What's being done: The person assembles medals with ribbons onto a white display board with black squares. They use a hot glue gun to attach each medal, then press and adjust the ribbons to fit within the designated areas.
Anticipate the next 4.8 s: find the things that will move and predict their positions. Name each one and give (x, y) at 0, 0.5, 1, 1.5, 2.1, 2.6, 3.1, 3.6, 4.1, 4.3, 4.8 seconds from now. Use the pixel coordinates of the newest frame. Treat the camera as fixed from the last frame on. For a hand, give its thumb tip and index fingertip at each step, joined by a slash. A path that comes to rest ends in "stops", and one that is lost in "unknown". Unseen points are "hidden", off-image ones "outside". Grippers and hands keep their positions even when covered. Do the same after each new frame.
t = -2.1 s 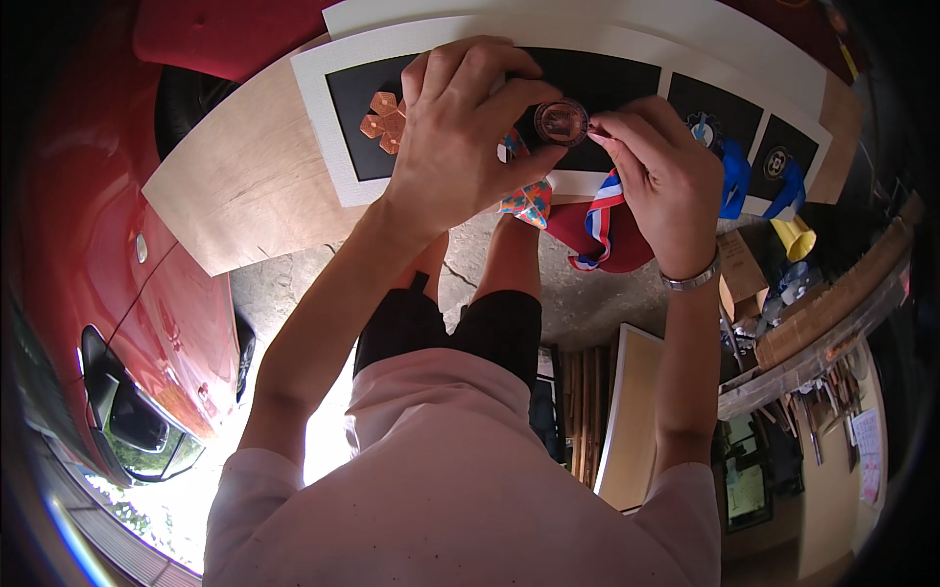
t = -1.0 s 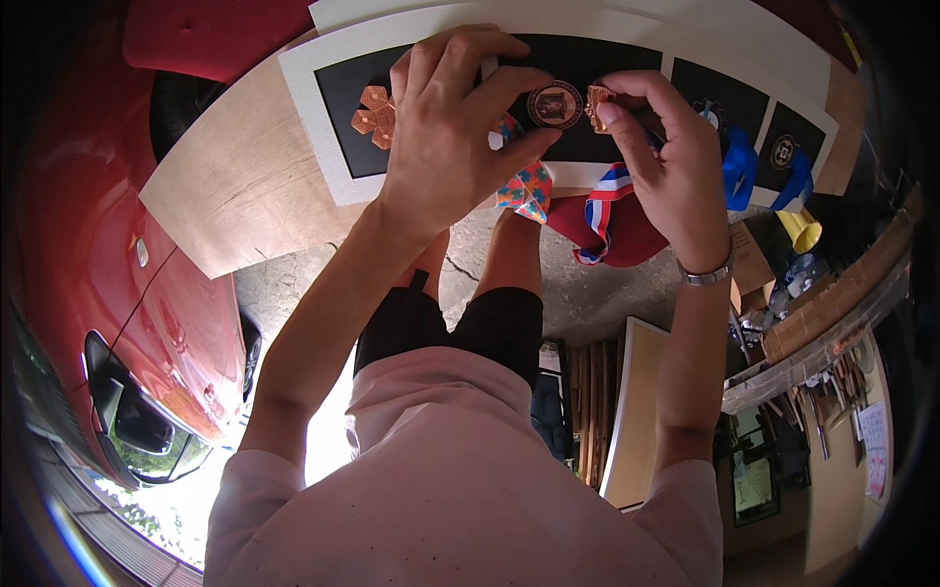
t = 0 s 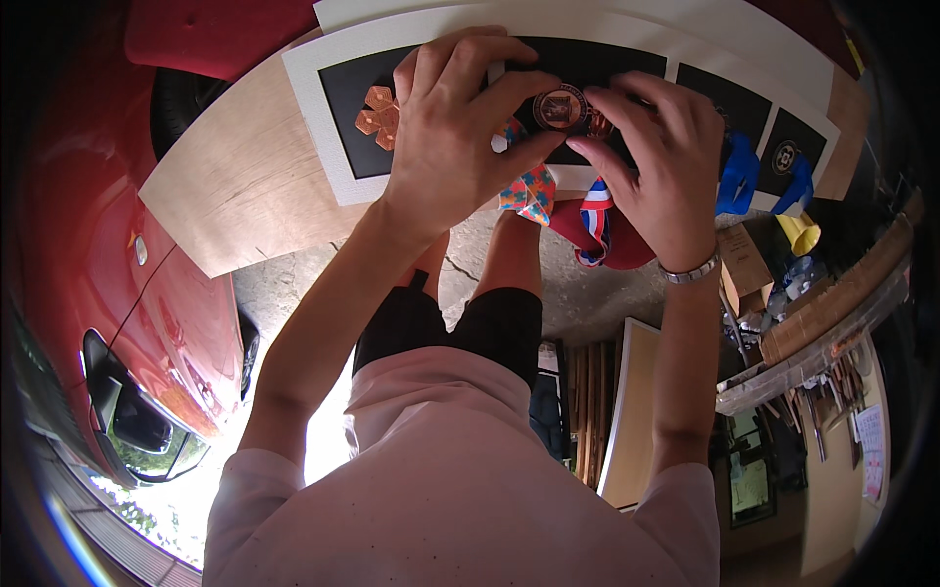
left hand: (547, 133)/(548, 85) (534, 138)/(534, 67) (527, 101)/outside (540, 99)/outside (540, 92)/outside (532, 111)/(586, 92) (521, 77)/(580, 83) (516, 90)/(567, 87) (565, 70)/(654, 48) (566, 73)/(667, 47) (545, 72)/(670, 15)
right hand: (588, 140)/(595, 96) (580, 132)/(585, 91) (583, 133)/(585, 94) (586, 130)/(584, 93) (583, 123)/(580, 95) (557, 158)/(586, 129) (524, 130)/(575, 125) (531, 125)/(565, 122) (588, 177)/(604, 170) (578, 148)/(593, 145) (595, 150)/(599, 148)

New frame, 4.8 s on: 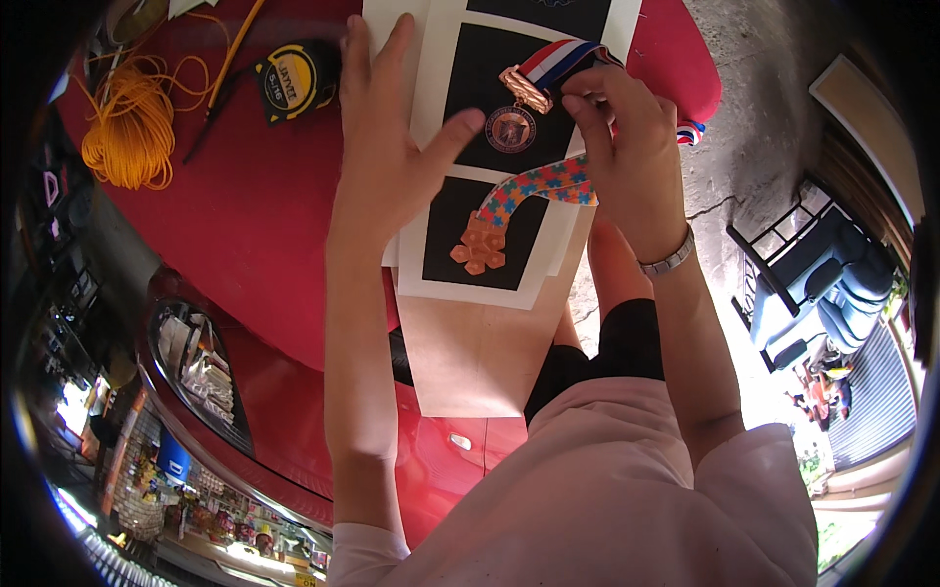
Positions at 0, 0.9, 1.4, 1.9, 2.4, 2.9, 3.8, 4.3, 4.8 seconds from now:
left hand: (482, 123)/(413, 16) (501, 128)/(400, 16) (494, 124)/(400, 18) (491, 130)/(377, 50) (495, 119)/(378, 47) (507, 114)/(384, 34) (508, 129)/(399, 36) (507, 129)/(399, 39) (514, 130)/(394, 29)
right hand: (568, 100)/(566, 96) (528, 141)/(541, 121) (526, 136)/(540, 123) (520, 82)/(542, 73) (513, 122)/(549, 107) (520, 129)/(551, 108) (540, 114)/(553, 113) (541, 119)/(552, 116) (516, 129)/(551, 114)

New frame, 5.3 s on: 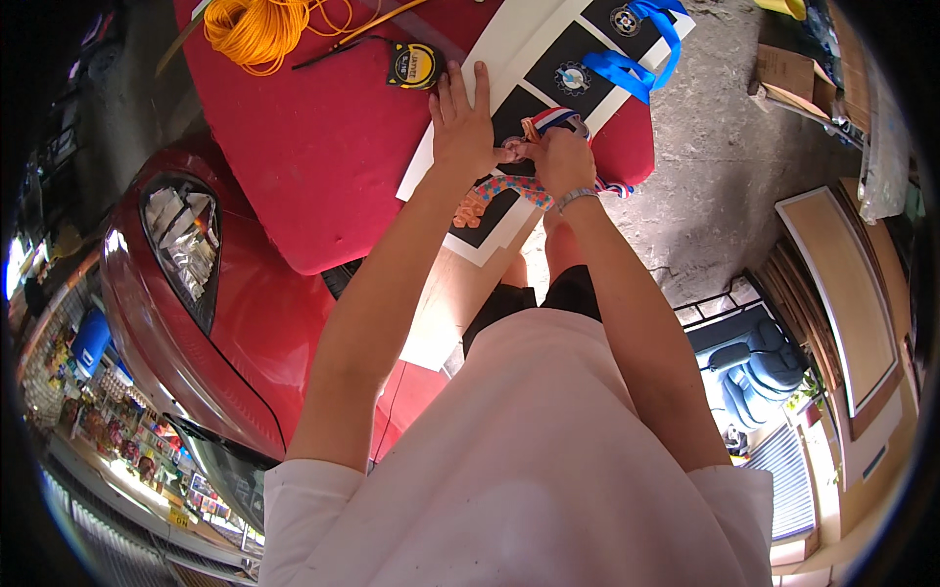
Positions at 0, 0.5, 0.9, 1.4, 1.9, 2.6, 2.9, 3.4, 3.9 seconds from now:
right hand: (517, 147)/(540, 152) (513, 142)/(541, 146) (518, 141)/(546, 156) (514, 152)/(542, 153) (512, 149)/(544, 153) (551, 166)/(566, 164) (554, 175)/(560, 166) (550, 180)/(556, 170) (546, 182)/(554, 171)

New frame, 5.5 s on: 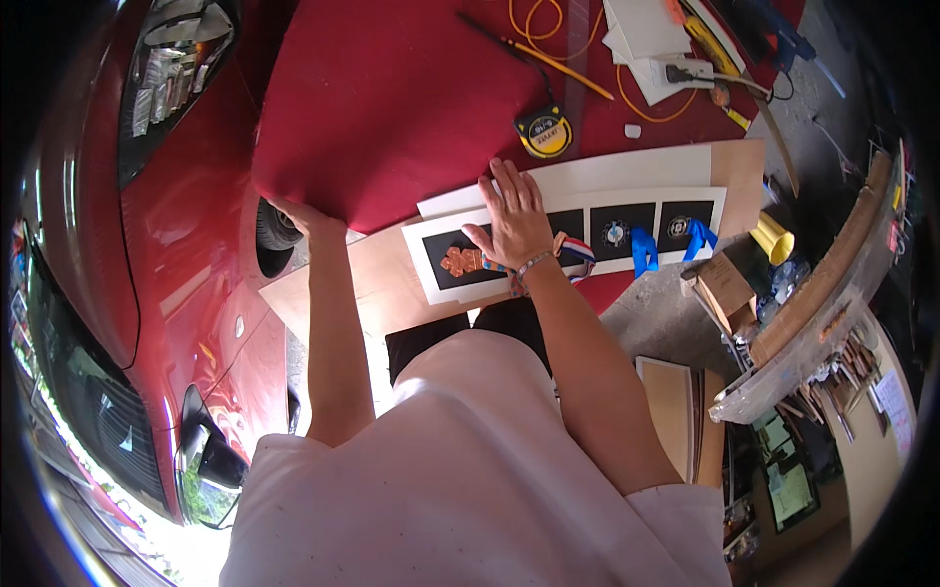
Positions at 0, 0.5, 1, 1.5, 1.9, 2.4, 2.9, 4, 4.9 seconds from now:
round bronze medal with red, white and blue ribbon: (564, 244) (564, 244) (564, 244) (564, 244) (564, 244) (535, 246) (535, 246) (537, 254) (541, 256)
left hand: (265, 193)/(279, 173) (270, 196)/(290, 182) (270, 195)/(292, 173) (274, 180)/(292, 169) (489, 254)/(484, 225) (526, 259)/(525, 239) (527, 259)/(527, 236) (530, 263)/(479, 216) unknown
right hand: (466, 225)/(482, 177) (463, 238)/(478, 185) (462, 235)/(478, 182) (469, 223)/(483, 178) (564, 251)/(576, 232) (539, 256)/(549, 238) (538, 256)/(549, 237) (546, 265)/(562, 250) (550, 258)/(570, 251)

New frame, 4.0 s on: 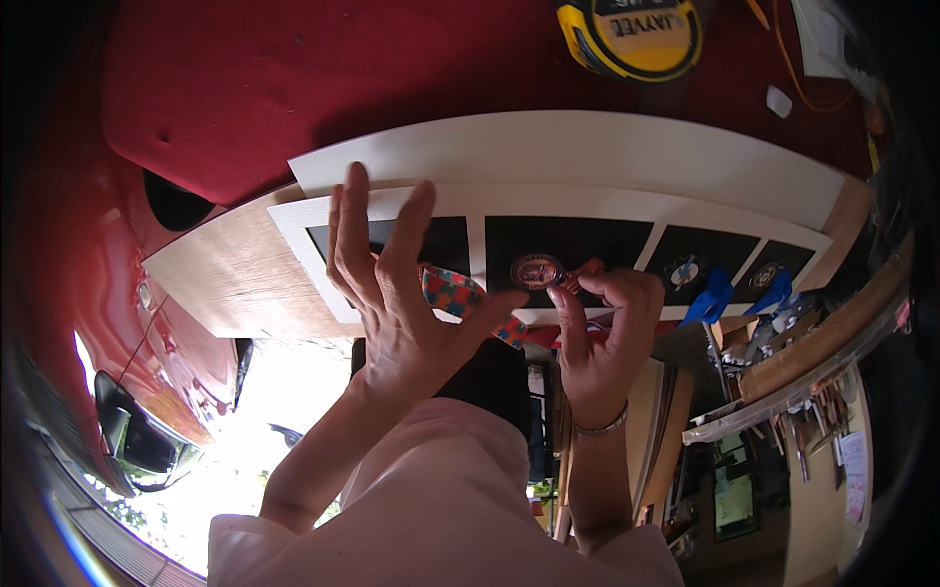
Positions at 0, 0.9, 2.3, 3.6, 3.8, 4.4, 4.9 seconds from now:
flower-shaped copper medal with patterned ribbon: (441, 288) (441, 288) (373, 387) (567, 577) (592, 579) (758, 505) (786, 491)
right hand: (548, 288)/(584, 273) (557, 274)/(595, 274) (441, 369)/(431, 357) (728, 455)/(737, 443) (771, 415)/(774, 400) unknown

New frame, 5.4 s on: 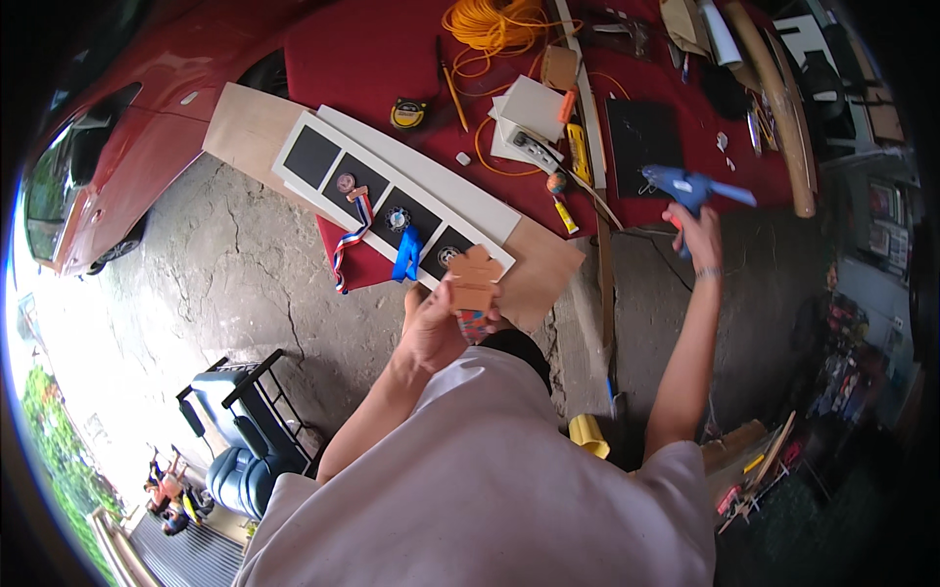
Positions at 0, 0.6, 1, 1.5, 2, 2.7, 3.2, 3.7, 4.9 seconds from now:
flower-shaped copper medal with patterned ribbon: (473, 276) (554, 273) (559, 283) (557, 282) (558, 285) (549, 291) (545, 294) (546, 288) (553, 297)
blue hot glue gun: (684, 188) (654, 342) (646, 344) (647, 349) (646, 344) (652, 344) (653, 342) (654, 348) (661, 345)
left hand: (436, 283)/(475, 272) (523, 270)/(542, 269) (529, 283)/(549, 279) (522, 280)/(543, 278) (522, 284)/(545, 282) (513, 288)/(539, 286) (513, 289)/(539, 287) (512, 283)/(536, 280) (518, 295)/(543, 289)
right hand: (671, 205)/(674, 214) (638, 374)/(644, 358) (633, 380)/(652, 355) (638, 379)/(652, 368) (641, 369)/(652, 364) (646, 369)/(657, 360) (646, 368)/(658, 357) (646, 375)/(660, 364) (653, 369)/(667, 360)

